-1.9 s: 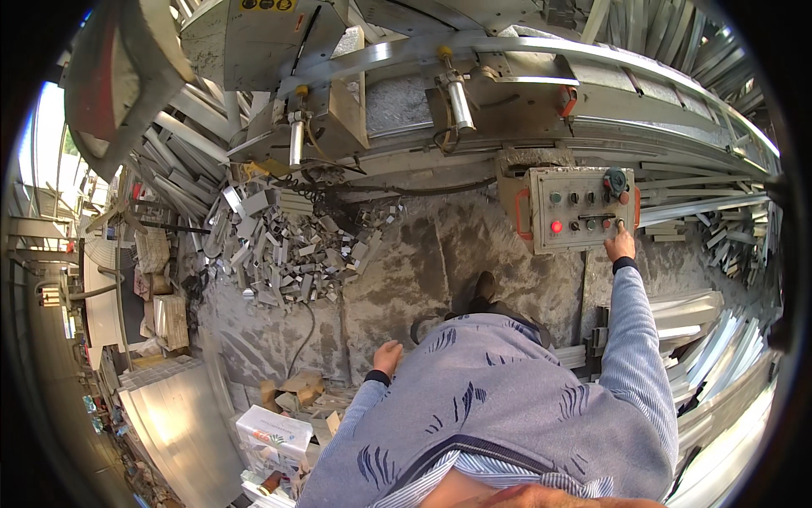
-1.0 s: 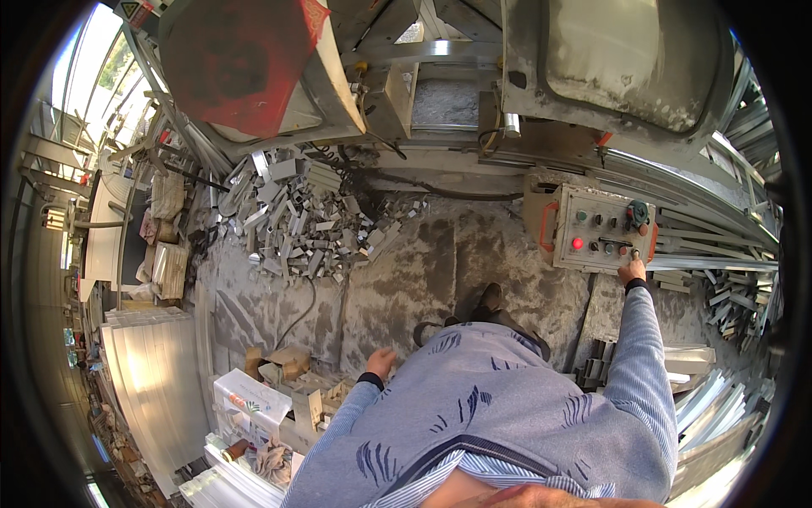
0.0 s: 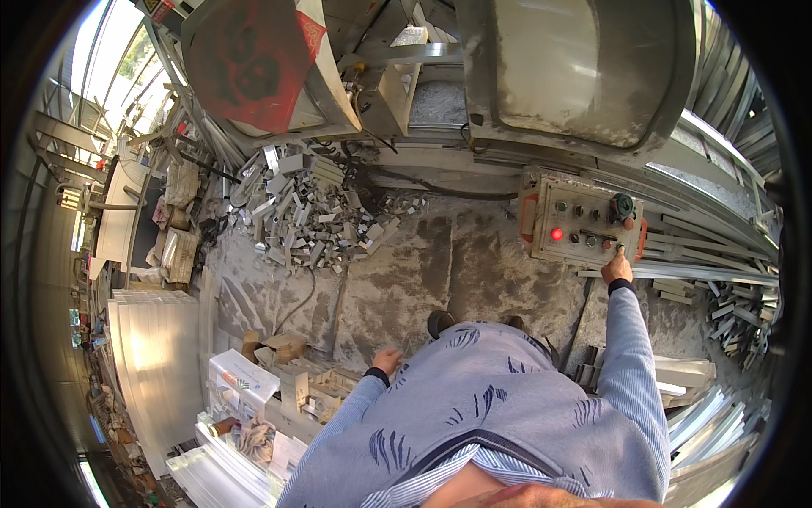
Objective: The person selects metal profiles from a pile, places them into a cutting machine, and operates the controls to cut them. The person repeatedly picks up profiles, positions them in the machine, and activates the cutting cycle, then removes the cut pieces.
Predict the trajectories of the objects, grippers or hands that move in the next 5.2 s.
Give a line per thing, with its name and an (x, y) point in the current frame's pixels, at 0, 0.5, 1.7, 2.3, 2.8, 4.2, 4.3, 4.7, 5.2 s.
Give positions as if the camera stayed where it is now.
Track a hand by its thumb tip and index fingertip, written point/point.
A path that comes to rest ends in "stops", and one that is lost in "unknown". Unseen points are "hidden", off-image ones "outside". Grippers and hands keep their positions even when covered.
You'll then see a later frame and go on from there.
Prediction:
left hand: (402, 354)/(400, 353) (438, 354)/(433, 349) (423, 359)/(416, 357) (427, 359)/(422, 356) (428, 357)/(423, 354) (429, 357)/(424, 355) (430, 359)/(424, 357) stops
right hand: (612, 266)/(625, 245) (609, 269)/(623, 246) (610, 268)/(625, 244) (610, 269)/(625, 245) (612, 267)/(626, 244) (604, 275)/(620, 254) (594, 287)/(608, 272) (573, 304)/(577, 297) (590, 232)/(594, 247)

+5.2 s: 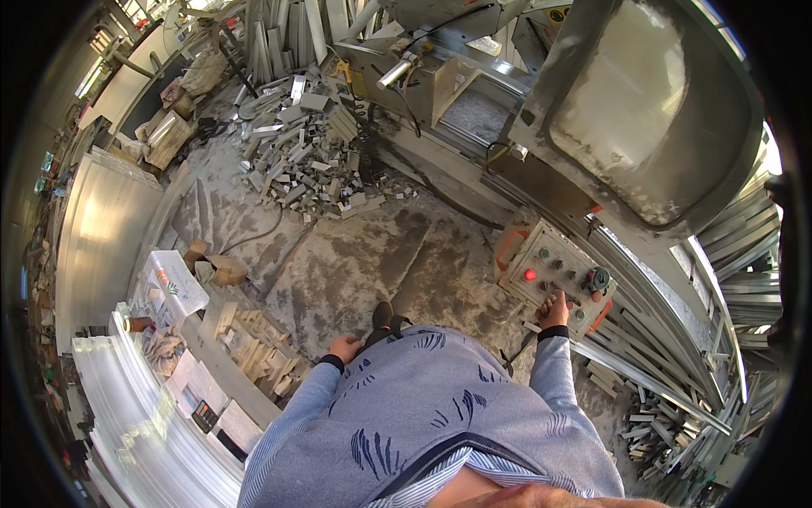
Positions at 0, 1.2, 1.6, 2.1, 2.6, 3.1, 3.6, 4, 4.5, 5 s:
black marker pen: (568, 297) (568, 297) (568, 297) (591, 205) (599, 129) (597, 122) (409, 69) (511, 5) (535, 41) (534, 174)
small aluminium offcut: hidden hidden hidden hidden (596, 123) (586, 121) (398, 81) (287, 45) hidden hidden
left hand: (362, 343)/(355, 339) (345, 350)/(341, 346) (343, 345)/(341, 340) (324, 309)/(321, 306) (348, 262)/(342, 263) (353, 231)/(349, 233) (402, 98)/(400, 64) (300, 50)/(283, 35) (330, 200)/(324, 197) (371, 64)/(373, 55)
right hand: (559, 288)/(557, 303) (550, 295)/(545, 300) (543, 282)/(541, 290) (547, 267)/(545, 272) (588, 127)/(599, 133) (591, 118)/(597, 127) (410, 80)/(412, 76) (503, 7)/(504, 4) (528, 40)/(529, 38) (527, 167)/(531, 167)

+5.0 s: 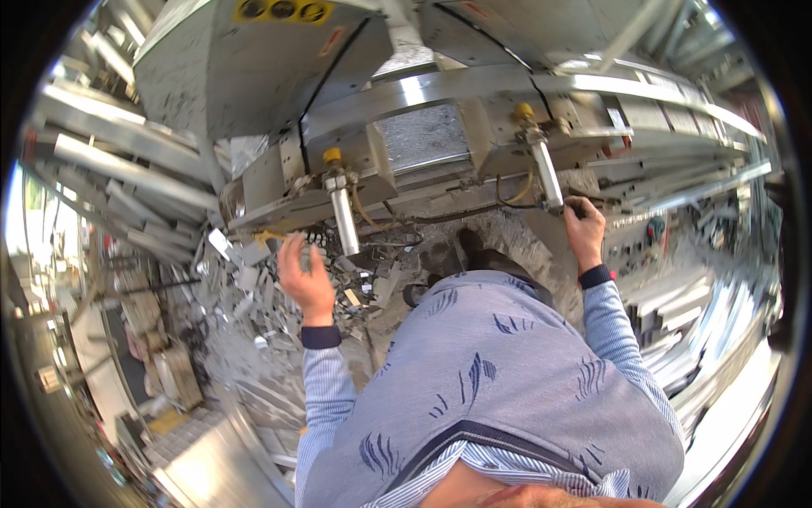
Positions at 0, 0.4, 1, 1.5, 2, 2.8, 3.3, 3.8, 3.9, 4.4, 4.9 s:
short mitred aluminium profile: (412, 91) (415, 91) (416, 90) (332, 109) (358, 157) (400, 270) (381, 321) (399, 325) (403, 325) (420, 328) (413, 346)
black marker pen: (577, 210) (592, 281) (603, 273) (625, 272) (639, 262) (629, 269) (628, 238) (628, 236) (629, 239) (594, 266) (594, 262)
left hand: (317, 250)/(305, 239) (423, 132)/(412, 100) (406, 117)/(399, 84) (330, 124)/(348, 80) (360, 174)/(378, 127) (414, 295)/(395, 263) (392, 342)/(371, 328) (400, 368)/(381, 365) (406, 367)/(386, 366) (436, 358)/(411, 359) (427, 370)/(401, 375)
right hand: (568, 207)/(568, 201) (586, 279)/(586, 273) (598, 274)/(596, 267) (622, 271)/(622, 266) (635, 257)/(637, 265) (621, 269)/(624, 271) (624, 245)/(629, 245) (626, 240)/(628, 243) (626, 244)/(629, 244) (593, 273)/(609, 248) (599, 271)/(610, 248)

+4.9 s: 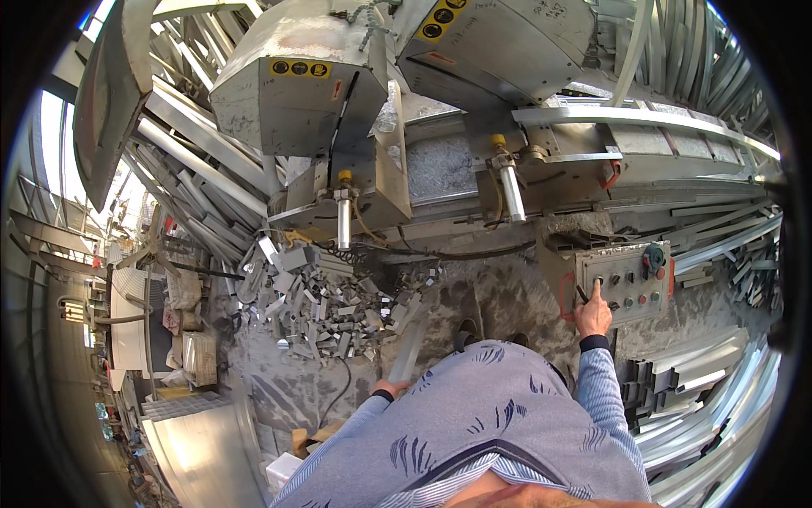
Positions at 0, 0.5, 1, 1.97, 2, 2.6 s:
short mitred aluminium profile: (403, 362) (412, 339) (407, 344) (417, 364) (419, 365) (412, 355)
black marker pen: (581, 295) (585, 295) (592, 291) (382, 11) (382, 13) (384, 24)
left hand: (409, 384)/(387, 386) (416, 363)/(399, 363) (410, 369)/(399, 368) (433, 378)/(426, 390) (435, 379)/(427, 391) (427, 368)/(419, 381)
right hand: (585, 304)/(600, 280) (588, 305)/(601, 280) (592, 303)/(605, 281) (387, 28)/(407, 22) (388, 29)/(408, 23) (392, 37)/(406, 29)

